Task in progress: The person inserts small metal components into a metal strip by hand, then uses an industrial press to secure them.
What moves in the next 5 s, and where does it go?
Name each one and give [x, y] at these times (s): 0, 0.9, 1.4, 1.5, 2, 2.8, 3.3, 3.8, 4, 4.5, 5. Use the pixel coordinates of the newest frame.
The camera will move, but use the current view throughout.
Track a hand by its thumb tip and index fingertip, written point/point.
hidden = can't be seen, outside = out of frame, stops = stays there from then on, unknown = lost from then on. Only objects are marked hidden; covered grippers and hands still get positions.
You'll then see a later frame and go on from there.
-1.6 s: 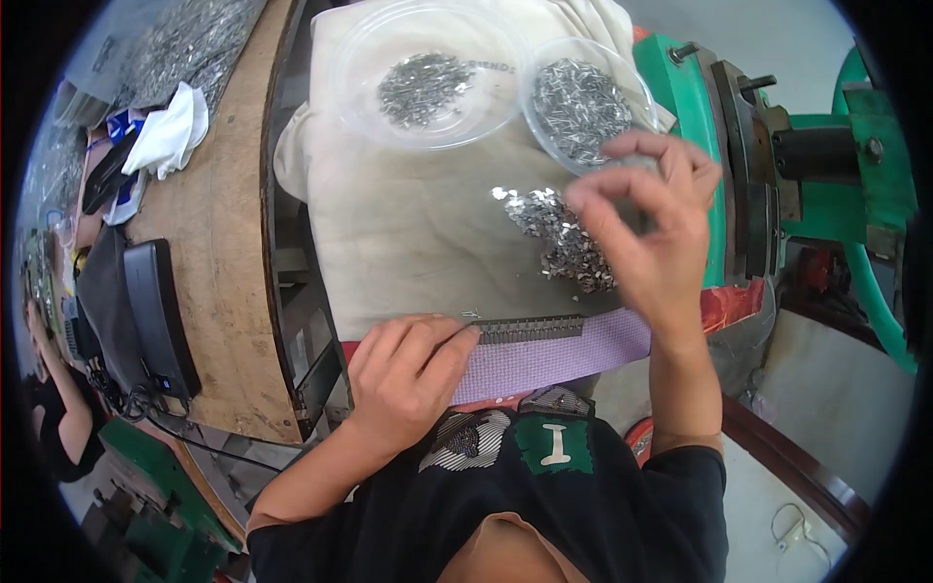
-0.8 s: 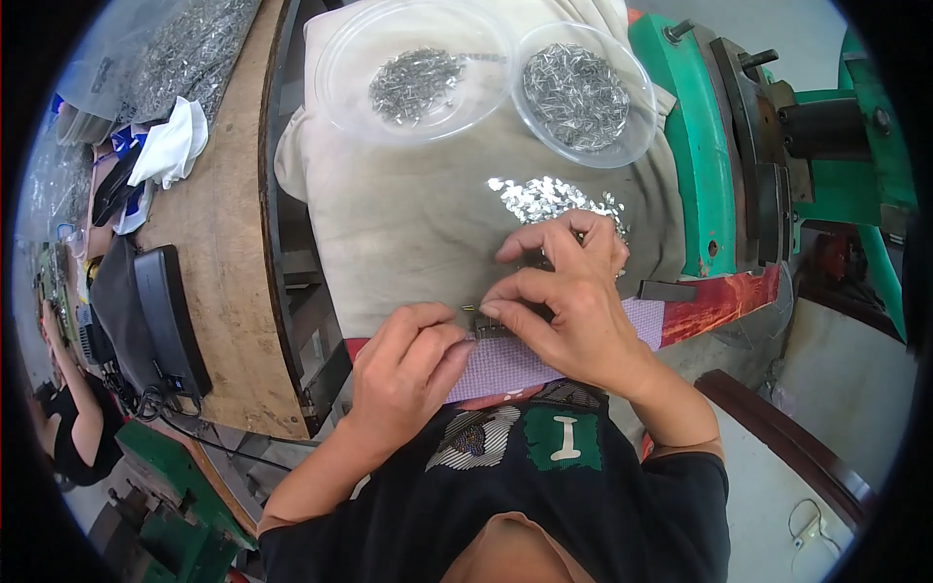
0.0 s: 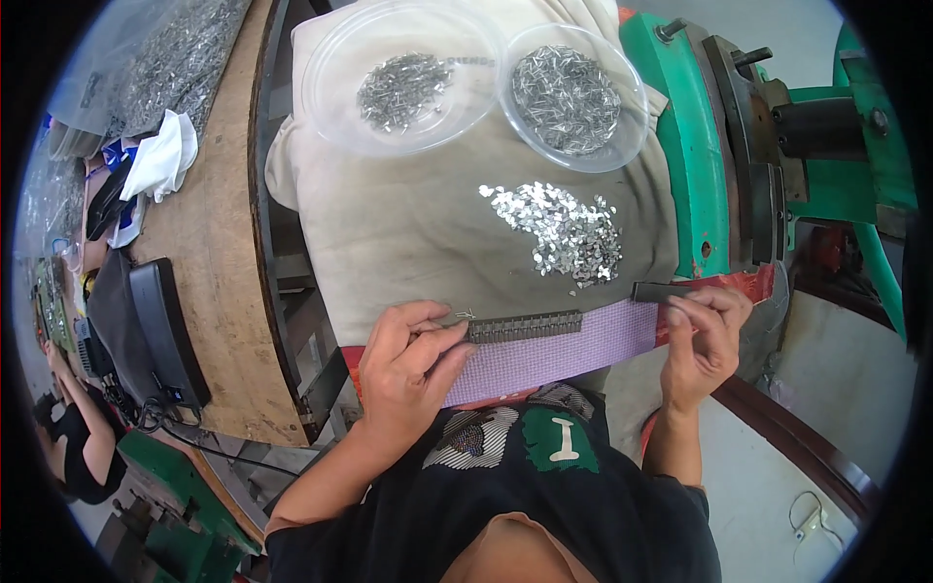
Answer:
slotted dark metal strip: [522, 326] [516, 328] [517, 327] [517, 327] [516, 328] [492, 330] [490, 330] [485, 332] [506, 329] stops
small metal pin: [465, 313] [465, 313] [465, 313] [465, 313] [465, 313] [465, 313] [469, 306] [474, 299] stops
left hand: [464, 354]/[458, 325] [452, 350]/[448, 335] [454, 348]/[449, 334] [455, 348]/[451, 332] [461, 346]/[458, 328] [452, 330]/[455, 312] [455, 329]/[457, 312] [460, 321]/[466, 304] [464, 302]/[458, 297] [444, 320]/[446, 309] [451, 323]/[451, 310]
right hand: [661, 309]/[670, 301] [660, 308]/[671, 282] [663, 309]/[675, 285] [660, 315]/[673, 295] [539, 346]/[532, 334] [531, 348]/[527, 334] [533, 347]/[525, 336] [535, 348]/[534, 330] [546, 294]/[544, 285] [546, 293]/[542, 282] [529, 346]/[526, 333]

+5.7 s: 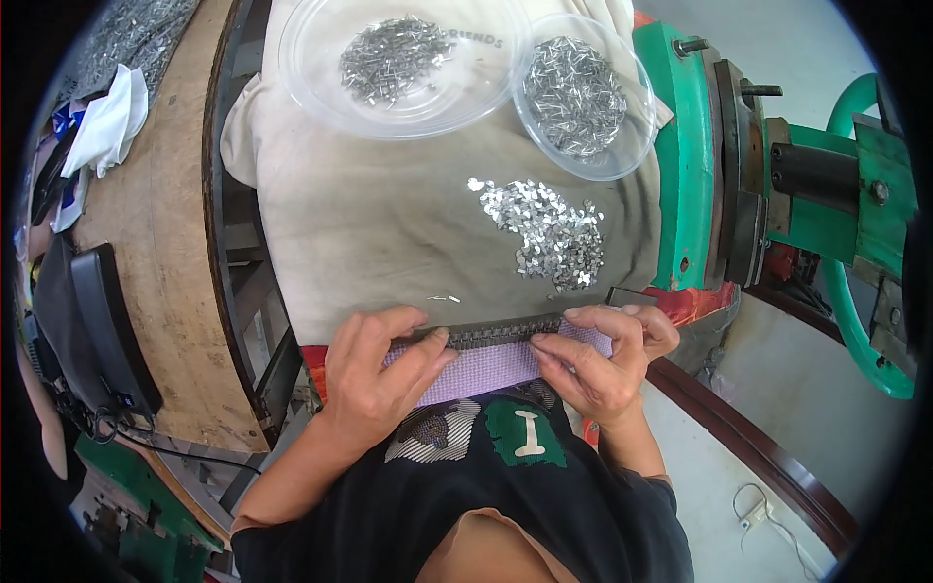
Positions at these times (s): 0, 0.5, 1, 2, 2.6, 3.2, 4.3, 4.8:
left hand: [442, 358]/[436, 335] [441, 357]/[437, 343] [446, 353]/[438, 325] [433, 343]/[436, 327] [467, 353]/[476, 336] [422, 347]/[415, 320] [451, 333]/[441, 307] [423, 338]/[418, 314]
right hand: [541, 357]/[542, 346] [529, 360]/[530, 346] [532, 349]/[537, 340] [532, 285]/[526, 277] [532, 347]/[535, 338] [529, 351]/[527, 339] [538, 335]/[538, 328] [539, 351]/[538, 338]

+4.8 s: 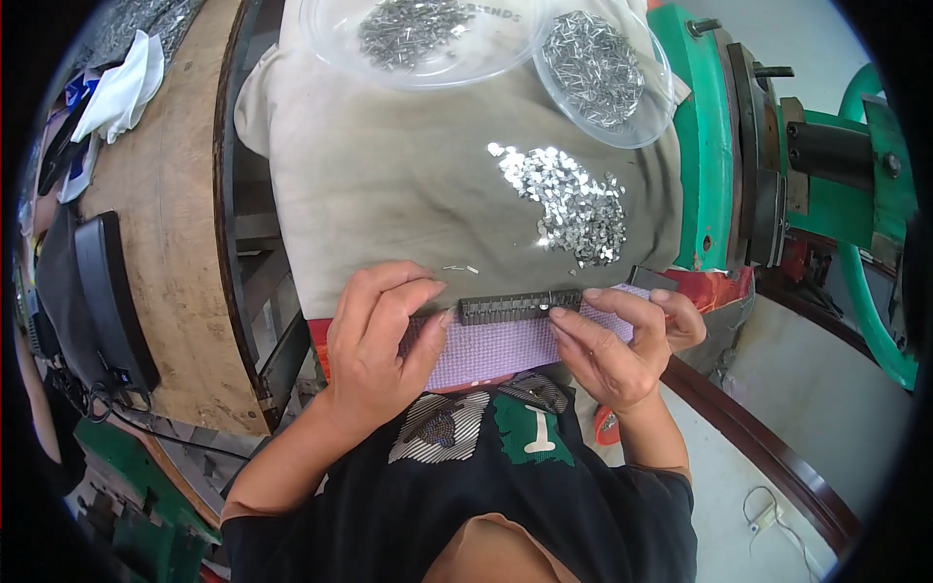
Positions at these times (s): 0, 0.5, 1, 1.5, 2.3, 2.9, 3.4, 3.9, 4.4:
left hand: [437, 316]/[432, 287] [435, 314]/[430, 286] [427, 316]/[426, 290] [423, 321]/[421, 307] [450, 349]/[441, 311] [447, 339]/[444, 307] [454, 340]/[448, 306] [456, 339]/[450, 308] [449, 352]/[442, 324]
right hand: [558, 334]/[558, 318] [556, 331]/[556, 318] [569, 316]/[572, 298] [559, 329]/[561, 310] [560, 357]/[566, 330] [547, 355]/[543, 321] [535, 353]/[534, 322] [557, 329]/[554, 312] [563, 300]/[559, 278]

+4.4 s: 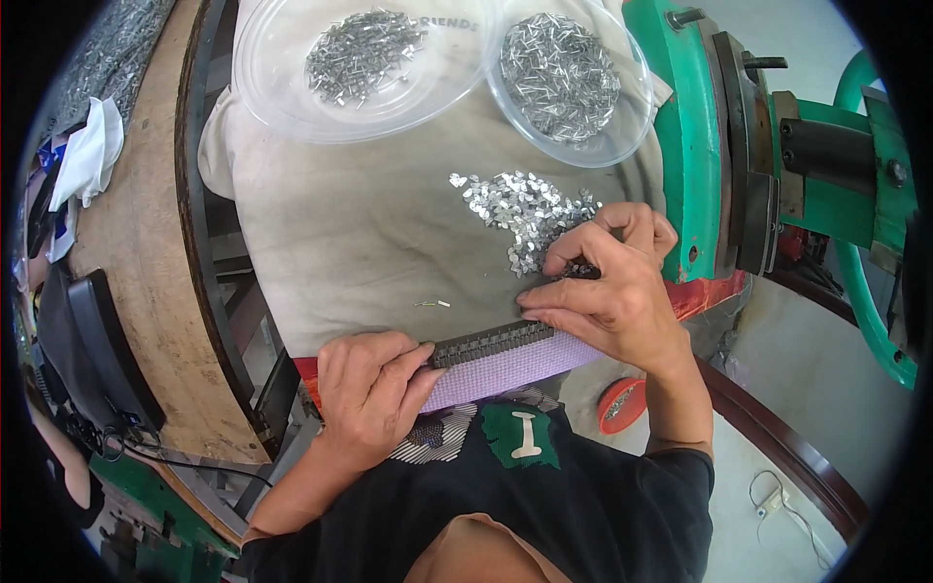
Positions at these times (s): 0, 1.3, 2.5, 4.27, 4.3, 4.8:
slotted dark metal strip: [490, 343] [482, 331] [455, 329] [760, 253] [759, 253] [745, 236]
flat metal bar: hidden hidden [524, 343] [764, 303] [764, 304] [758, 289]
left hand: [433, 375]/[423, 351] [422, 357]/[417, 325] [401, 331]/[385, 335] [757, 239]/[766, 230] [756, 241]/[764, 232] [733, 244]/[743, 232]
right hand: [543, 319]/[538, 299] [548, 331]/[559, 315] [553, 348]/[558, 322] [731, 310]/[751, 306] [729, 313]/[749, 308] [716, 292]/[735, 287]

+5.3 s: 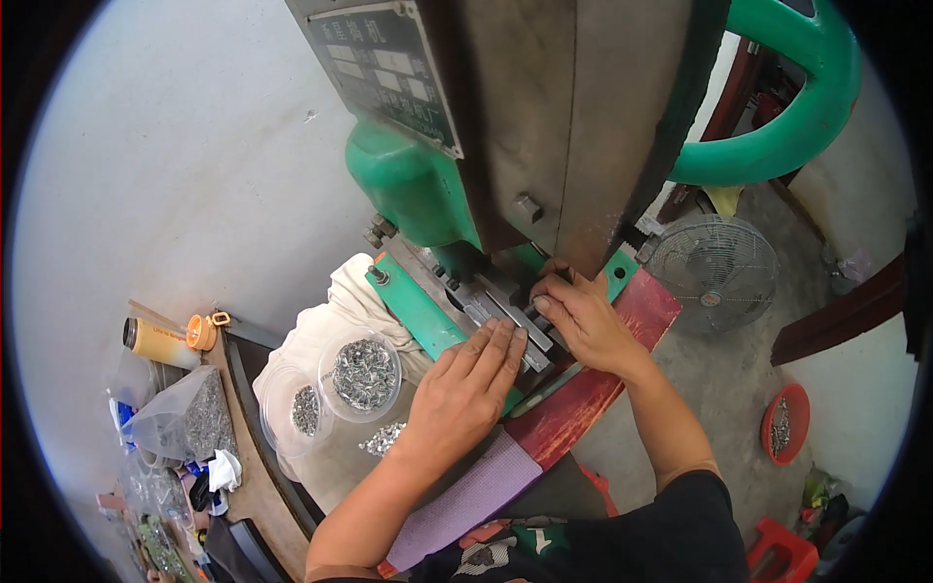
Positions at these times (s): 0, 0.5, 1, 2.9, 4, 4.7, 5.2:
slotted dark metal strip: [493, 321] [495, 318] [497, 330] [494, 291] [487, 290] [507, 326] [500, 327]
flat metal bar: [518, 341] [519, 340] [501, 320] stops
green press handwheel: [773, 95] [773, 95] [773, 95] [833, 84] hidden [807, 104] [772, 121]
left hand: [493, 377]/[520, 331] [491, 379]/[511, 338] [514, 381]/[456, 302] [512, 315]/[451, 259] [515, 316]/[451, 259] [520, 367]/[463, 302] [520, 369]/[464, 304]
right hand: [535, 303]/[534, 299] [522, 298]/[528, 295] [811, 173]/[825, 150] unknown

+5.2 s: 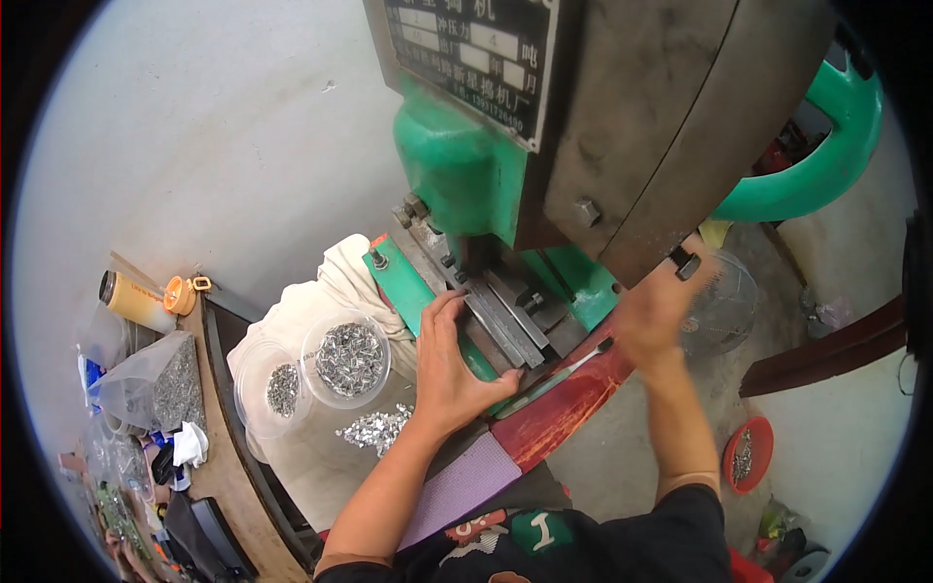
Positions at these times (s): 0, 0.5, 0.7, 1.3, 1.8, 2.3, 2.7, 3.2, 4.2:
slotted dark metal strip: [496, 326] [491, 327] [479, 323] [521, 338] [411, 414] [257, 350] [388, 491] [415, 511] [400, 512]
flat metal bar: [510, 335] [510, 335] [510, 342] [573, 380] [436, 412] [268, 375] [468, 459] [506, 437] [468, 447]
left hand: [509, 371]/[463, 299] [507, 382]/[453, 287] [495, 364]/[452, 286] [491, 378]/[486, 346] [373, 420]/[389, 399] [260, 389]/[258, 369] [356, 510]/[376, 508] [395, 527]/[381, 513] [374, 497]/[369, 490]
right hand: [637, 261]/[642, 243] [522, 293]/[528, 281] [522, 340]/[555, 325] [581, 411]/[597, 406] [451, 413]/[452, 386] [274, 364]/[265, 322] [496, 418]/[497, 419] [534, 410]/[538, 397] [420, 505]/[410, 499]

